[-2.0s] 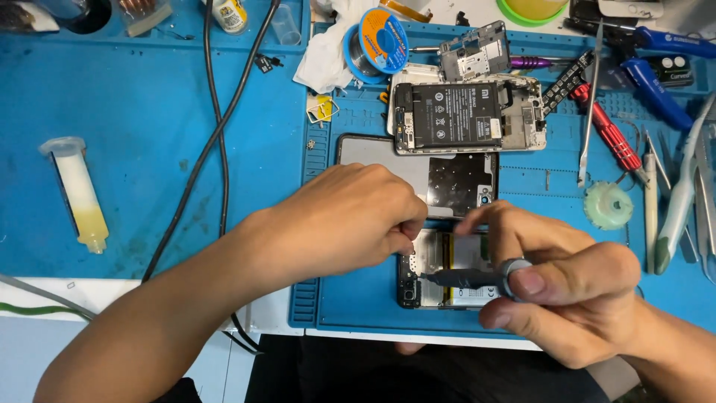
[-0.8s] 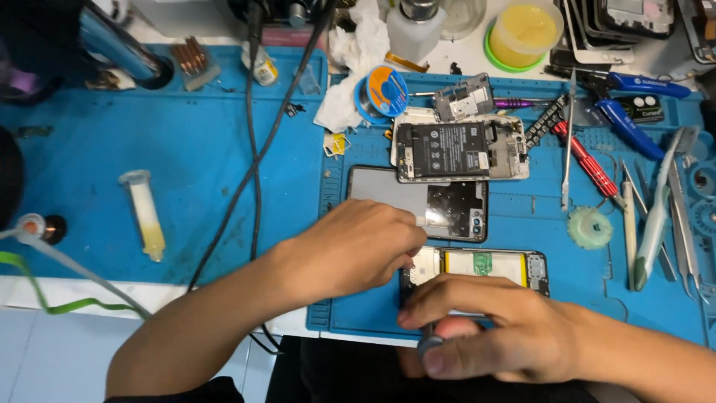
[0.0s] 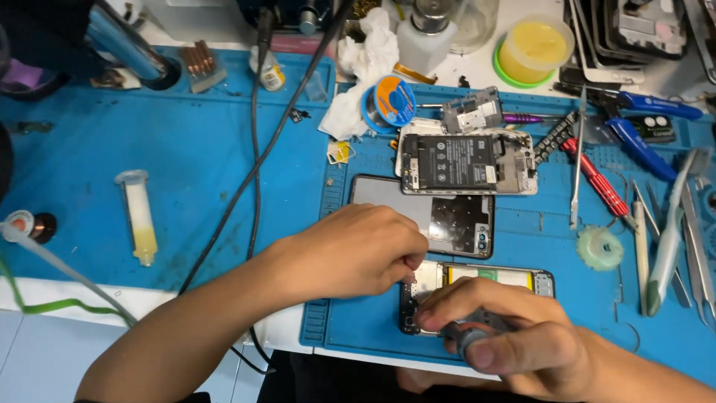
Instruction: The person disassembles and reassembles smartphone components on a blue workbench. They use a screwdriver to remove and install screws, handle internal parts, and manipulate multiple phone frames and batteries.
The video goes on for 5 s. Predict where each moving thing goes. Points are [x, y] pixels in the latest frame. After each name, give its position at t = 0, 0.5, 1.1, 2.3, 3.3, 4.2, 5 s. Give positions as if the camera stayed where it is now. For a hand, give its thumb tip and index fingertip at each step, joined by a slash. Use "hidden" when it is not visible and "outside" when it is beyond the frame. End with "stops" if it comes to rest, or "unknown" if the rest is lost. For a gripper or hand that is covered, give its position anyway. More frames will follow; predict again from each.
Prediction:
gray precision screwdriver: [461, 334] [623, 242] [549, 263] [523, 261] [477, 308] [448, 326] [449, 322]
left hand: [401, 265]/[397, 276] [444, 256]/[442, 250] [443, 269]/[442, 258] [444, 269]/[440, 261] [407, 279]/[413, 272] [402, 280]/[412, 274] [394, 280]/[416, 271]
right hand: [484, 353]/[448, 335] [567, 263]/outside [511, 274]/[579, 249] [510, 286]/[580, 257] [473, 320]/[455, 297] [455, 343]/[464, 343] [452, 349]/[455, 332]

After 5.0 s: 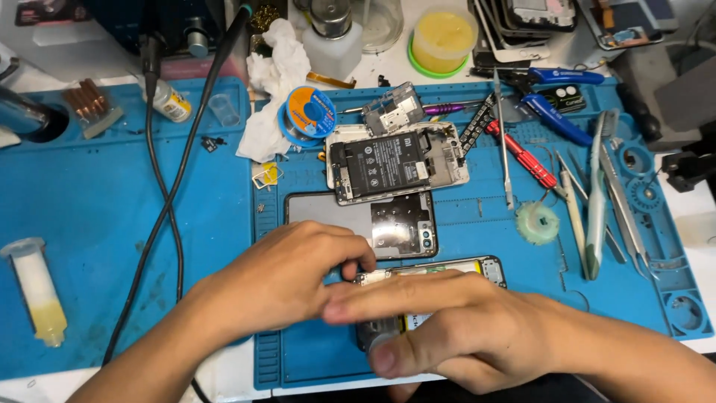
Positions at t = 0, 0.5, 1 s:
gray precision screwdriver: [380, 341] [366, 387] [363, 373]
left hand: [341, 296]/[362, 282] [357, 293]/[364, 275] [353, 293]/[364, 275]
right hand: [391, 369]/[382, 355] [384, 399]/[351, 378] [386, 388]/[367, 402]

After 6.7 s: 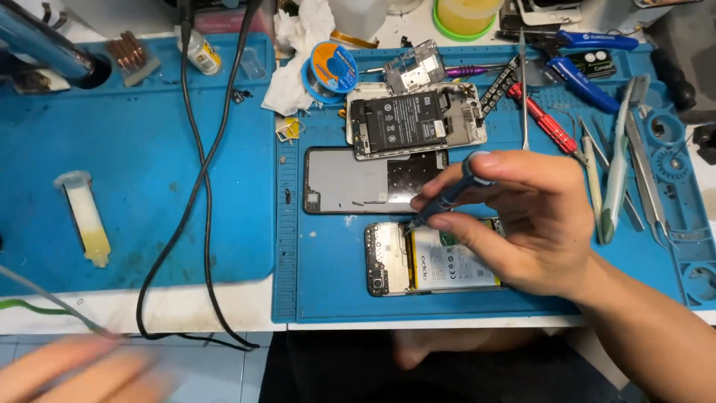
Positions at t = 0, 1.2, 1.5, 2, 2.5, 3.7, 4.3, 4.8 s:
gray precision screwdriver: [450, 195] [397, 217] [403, 211] [429, 195] [473, 182] [454, 229] [393, 212] [392, 210]
left hand: [136, 402]/[156, 343] [355, 242]/[364, 235] [363, 249]/[362, 246] [373, 230]/[383, 228] [364, 206]/[374, 198] [370, 225]/[372, 223] [346, 237]/[366, 222] [353, 250]/[366, 237]
right hand: [443, 223]/[485, 162] [401, 233]/[404, 217] [410, 231]/[420, 195] [434, 218]/[456, 172] [473, 205]/[544, 156] [424, 239]/[433, 211] [398, 237]/[405, 196] [397, 235]/[406, 185]

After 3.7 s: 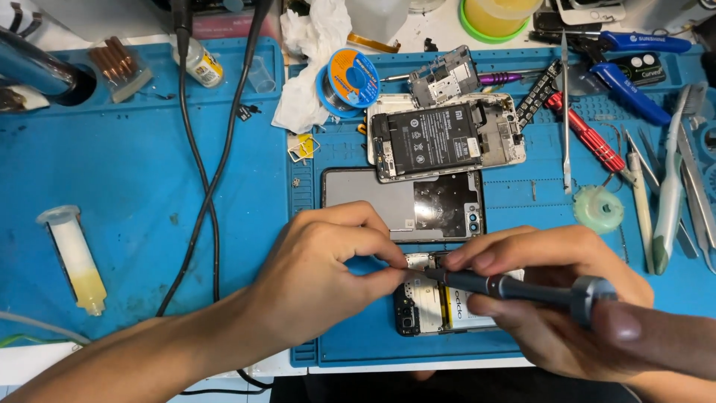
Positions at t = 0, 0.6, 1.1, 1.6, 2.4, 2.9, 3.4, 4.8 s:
gray precision screwdriver: [515, 290] [446, 274] [445, 272] [448, 252] [467, 257] [453, 282] [438, 276] [448, 295]
left hand: [403, 268]/[406, 266] [373, 275]/[394, 256] [379, 287]/[392, 270] [388, 289]/[399, 276] [396, 290]/[401, 281] [396, 293]/[401, 278] [386, 284]/[398, 268] [389, 283]/[395, 273]
right hand: [478, 299]/[487, 265] [445, 295]/[471, 268] [444, 293]/[472, 254] [450, 283]/[483, 225] [458, 288]/[510, 228] [446, 296]/[434, 266] [443, 292]/[454, 275] [473, 300]/[447, 322]

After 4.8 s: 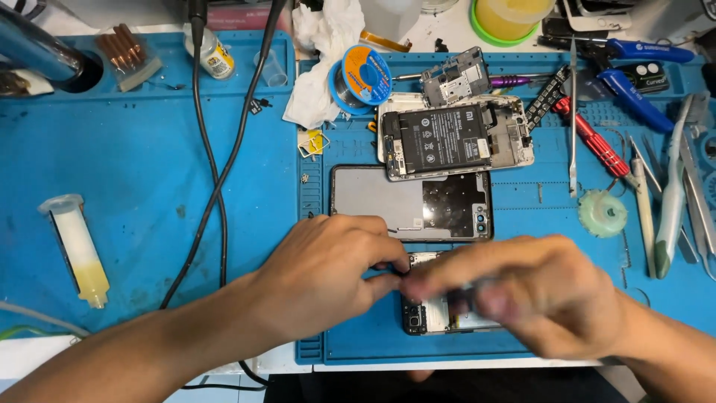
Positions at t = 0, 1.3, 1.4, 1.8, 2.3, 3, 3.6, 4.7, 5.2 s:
gray precision screwdriver: [464, 294] [561, 140] [566, 136] [571, 129] [560, 155] [520, 182] [527, 184] [546, 238] [546, 240]
left hand: [396, 282]/[402, 272] [368, 213]/[370, 200] [374, 214]/[377, 193] [365, 223]/[380, 197] [397, 234]/[406, 202] [428, 259]/[421, 250] stops
right hand: [491, 301]/[462, 321] [542, 169]/[620, 108] [550, 161]/[630, 101] [549, 155]/[633, 103] [552, 180]/[651, 109] [527, 201]/[596, 122] [530, 207]/[609, 128] [518, 254]/[603, 214] [520, 255]/[591, 218]

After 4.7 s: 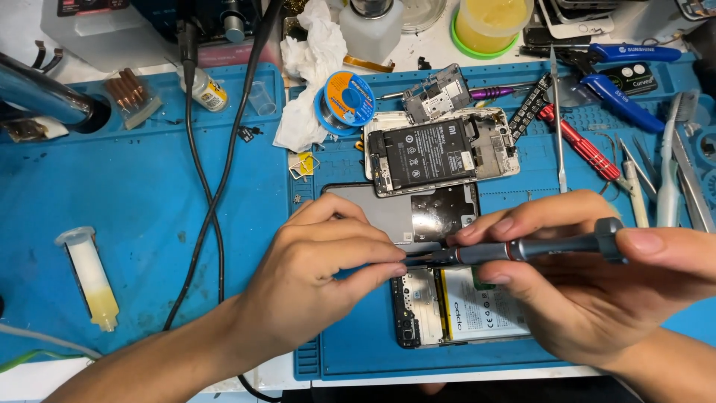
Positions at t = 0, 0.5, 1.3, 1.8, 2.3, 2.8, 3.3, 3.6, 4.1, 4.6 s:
gray precision screwdriver: [515, 251] [515, 253] [513, 261] [506, 253] [456, 250] [434, 271] [425, 280] [438, 282] [437, 288] [548, 239]
left hand: [405, 269]/[403, 258] [406, 273]/[402, 262] [408, 272]/[394, 268] [408, 275]/[398, 268] [381, 249]/[394, 245] [364, 237]/[366, 233] [363, 237]/[373, 218] [360, 238]/[370, 217] [356, 226]/[366, 207] [352, 305]/[353, 267]
right hand: [494, 267]/[562, 227] [495, 268]/[554, 230] [485, 283]/[513, 243] [469, 279]/[502, 237] [439, 289]/[483, 231] [421, 299]/[456, 263] [449, 303]/[432, 284] [455, 284]/[435, 286] [458, 297]/[417, 277] [547, 292]/[600, 180]

